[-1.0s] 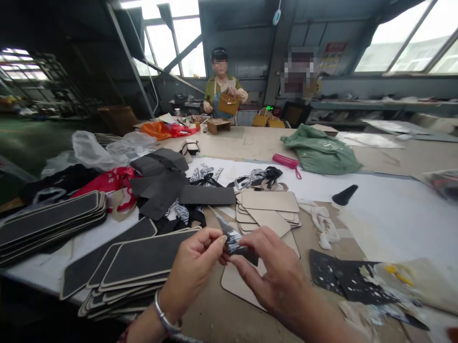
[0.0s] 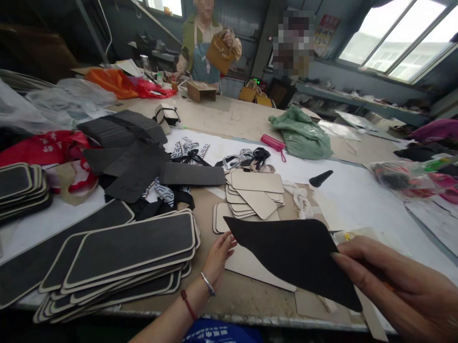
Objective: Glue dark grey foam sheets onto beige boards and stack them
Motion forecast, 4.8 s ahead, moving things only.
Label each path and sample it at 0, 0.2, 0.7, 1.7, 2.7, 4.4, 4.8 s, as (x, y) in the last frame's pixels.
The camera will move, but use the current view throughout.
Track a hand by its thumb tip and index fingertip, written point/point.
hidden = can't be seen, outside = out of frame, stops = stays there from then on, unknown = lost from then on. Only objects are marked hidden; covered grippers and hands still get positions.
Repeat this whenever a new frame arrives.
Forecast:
dark grey foam sheet: (293, 255) (296, 258) (261, 261) (258, 266) (258, 268) (254, 265) (255, 269)
left hand: (233, 236)/(233, 235) (235, 236)/(233, 241) (226, 246)/(220, 253) (220, 260)/(219, 268) (218, 263)/(219, 269) unknown
right hand: (338, 265)/(336, 265) (352, 261)/(348, 260) (302, 270)/(300, 279) (296, 266)/(298, 277) (293, 264)/(296, 275) (294, 272)/(292, 268) (293, 269)/(291, 272)

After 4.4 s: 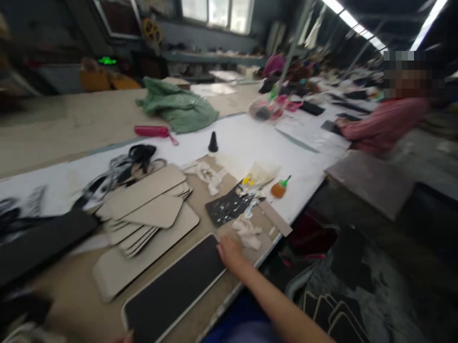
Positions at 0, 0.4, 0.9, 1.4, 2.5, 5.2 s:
right hand: (219, 251)/(218, 249) (219, 248)/(220, 252) (217, 248)/(221, 252) (218, 247)/(220, 250) (218, 248)/(220, 251) (200, 260)/(191, 245)

